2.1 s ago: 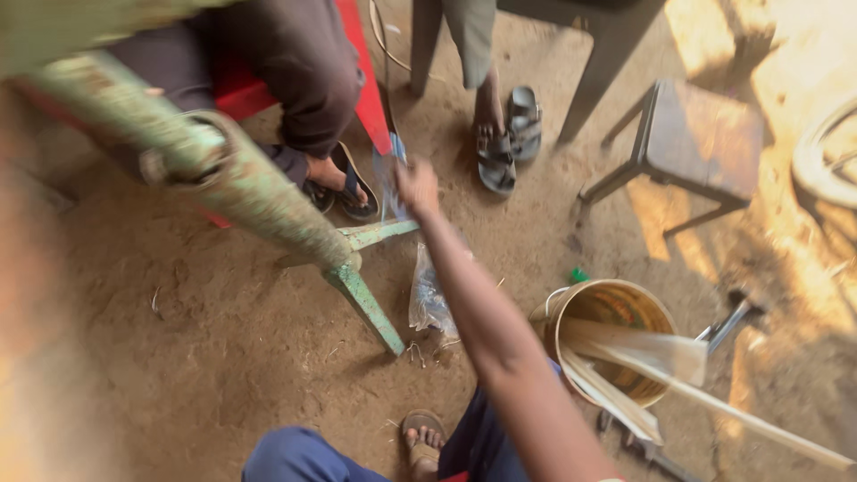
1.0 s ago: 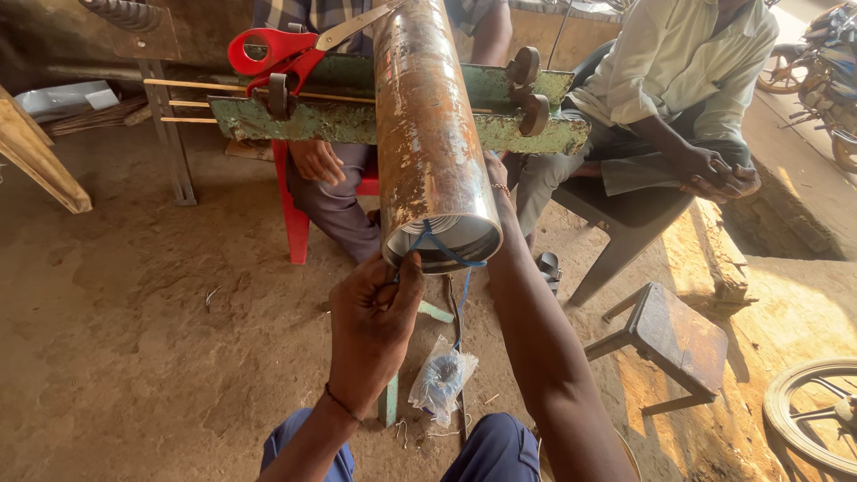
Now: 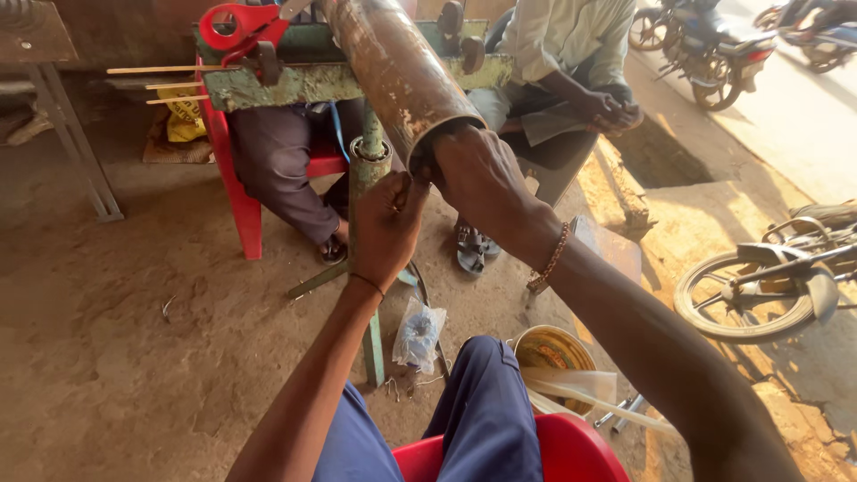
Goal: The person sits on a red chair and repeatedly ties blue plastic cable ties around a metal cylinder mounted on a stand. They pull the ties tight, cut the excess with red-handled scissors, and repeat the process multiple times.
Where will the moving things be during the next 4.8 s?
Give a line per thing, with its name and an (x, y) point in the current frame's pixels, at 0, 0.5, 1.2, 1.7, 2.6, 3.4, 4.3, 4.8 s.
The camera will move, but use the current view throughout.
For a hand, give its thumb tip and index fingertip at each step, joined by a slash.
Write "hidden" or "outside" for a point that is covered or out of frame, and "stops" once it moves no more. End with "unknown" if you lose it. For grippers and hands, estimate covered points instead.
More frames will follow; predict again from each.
short blue plastic tie: hidden hidden hidden (423, 209) hidden hidden (401, 158) (348, 179)
left hand: (425, 175)/(400, 208) (431, 179)/(429, 197) (443, 194)/(432, 213) (398, 206)/(402, 218) (437, 179)/(434, 196) (432, 179)/(448, 185) (405, 186)/(407, 185) (369, 191)/(366, 181)
right hand: (435, 170)/(434, 162) (441, 168)/(437, 153) (436, 152)/(446, 153) (444, 160)/(441, 154) (458, 167)/(456, 153) (465, 178)/(444, 164) (426, 195)/(420, 174) (384, 183)/(380, 151)

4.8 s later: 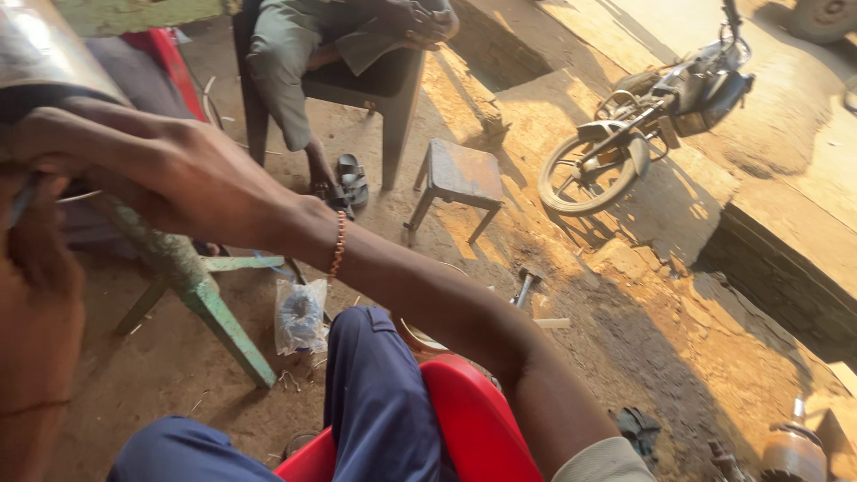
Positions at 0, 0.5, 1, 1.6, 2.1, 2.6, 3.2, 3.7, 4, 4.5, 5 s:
short blue plastic tie: (23, 198) (62, 189) (106, 178) hidden hidden (104, 170) (112, 166) (131, 188) (130, 155) (139, 162) (121, 181)
left hand: (80, 204)/(71, 190) (87, 222)/(58, 190) (122, 192)/(91, 169) (141, 184)/(114, 168) (133, 184)/(98, 163) (121, 180)/(84, 184) (141, 201)/(118, 229) (148, 201)/(160, 191) (171, 167)/(189, 194) (190, 172)/(218, 191) (174, 186)/(189, 181)
right hand: (105, 184)/(50, 144) (80, 202)/(30, 153) (117, 156)/(104, 145) (131, 155)/(88, 122) (152, 166)/(128, 132) (166, 186)/(137, 136) (146, 125)/(132, 121) (176, 148)/(144, 121) (177, 141)/(158, 114) (166, 131)/(162, 123) (184, 121)/(200, 108)

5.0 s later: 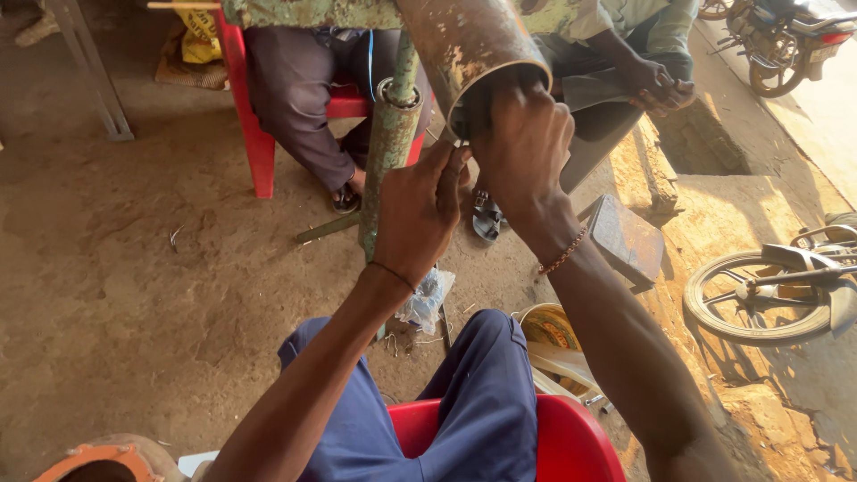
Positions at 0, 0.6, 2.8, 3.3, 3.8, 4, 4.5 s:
red-handled scissors: hidden hidden hidden hidden hidden (416, 345) (440, 388)
short blue plastic tie: (447, 134) (433, 146) (440, 133) stops
left hand: (463, 151)/(467, 151) (453, 139)/(450, 129) (311, 12)/(291, 14) unknown
right hand: (476, 105)/(492, 100) (490, 105)/(486, 101) (515, 262)/(503, 251) (466, 383)/(458, 371) (491, 397)/(497, 373) (439, 427)/(476, 375) (468, 417)/(462, 370)

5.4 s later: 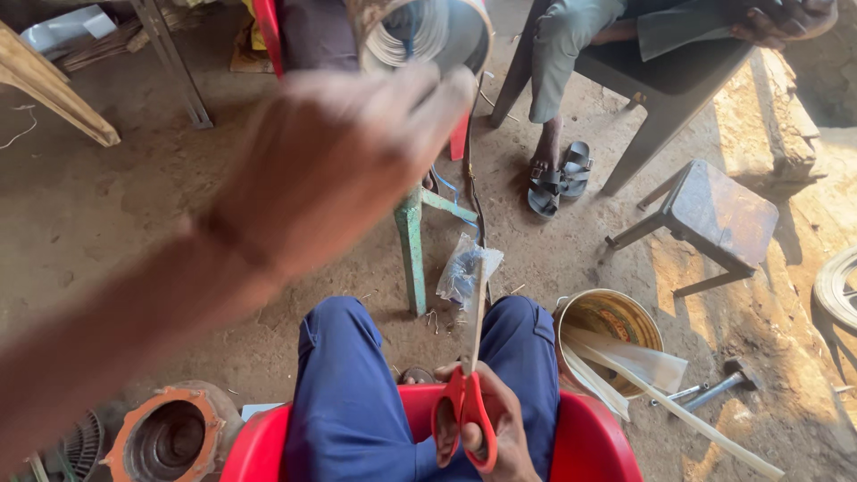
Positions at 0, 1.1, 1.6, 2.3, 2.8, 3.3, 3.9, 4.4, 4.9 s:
red-handled scissors: (467, 388) (420, 287) (398, 188) (436, 275) (428, 234) (404, 203) (384, 193) (387, 172) (390, 248)
short blue plastic tie: hidden hidden hidden (387, 94) (384, 64) (382, 62) (369, 67) (371, 66) (393, 53)
right hand: (468, 427)/(439, 371) (465, 311)/(376, 288) (430, 191)/(355, 181) (455, 311)/(400, 278) (448, 248)/(393, 242) (422, 206)/(364, 204) (389, 201)/(346, 202) (436, 179)/(343, 180) (403, 252)/(351, 253)

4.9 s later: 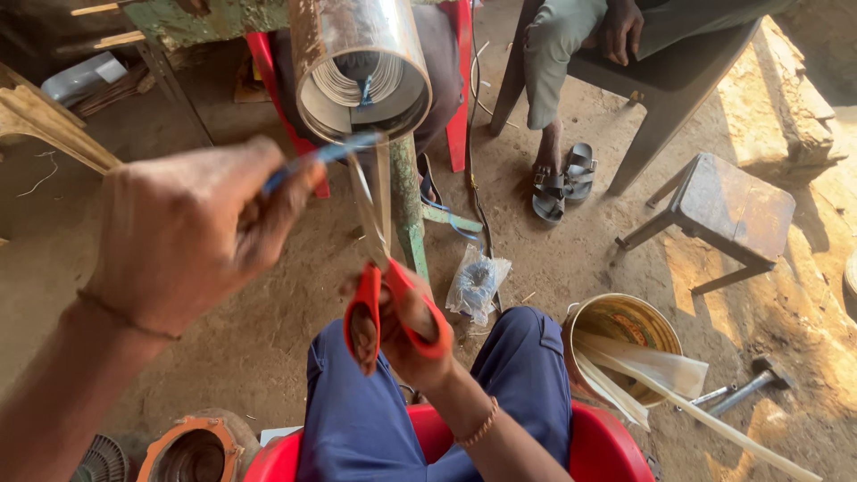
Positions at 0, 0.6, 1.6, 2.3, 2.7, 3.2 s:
red-handled scissors: (386, 274) (406, 238) (409, 234) (367, 218) (344, 187) (348, 180)
short blue plastic tie: (367, 91) (367, 91) hidden (340, 84) (335, 81) hidden
left hand: (312, 174)/(274, 186) (338, 76)/(348, 63) (362, 88)/(354, 67) (302, 94)/(307, 76) (298, 95)/(296, 83) (306, 101)/(297, 95)
right hand: (397, 279)/(349, 282) (457, 235)/(364, 253) (451, 225)/(367, 247) (403, 215)/(322, 244) (380, 173)/(295, 200) (378, 173)/(311, 209)

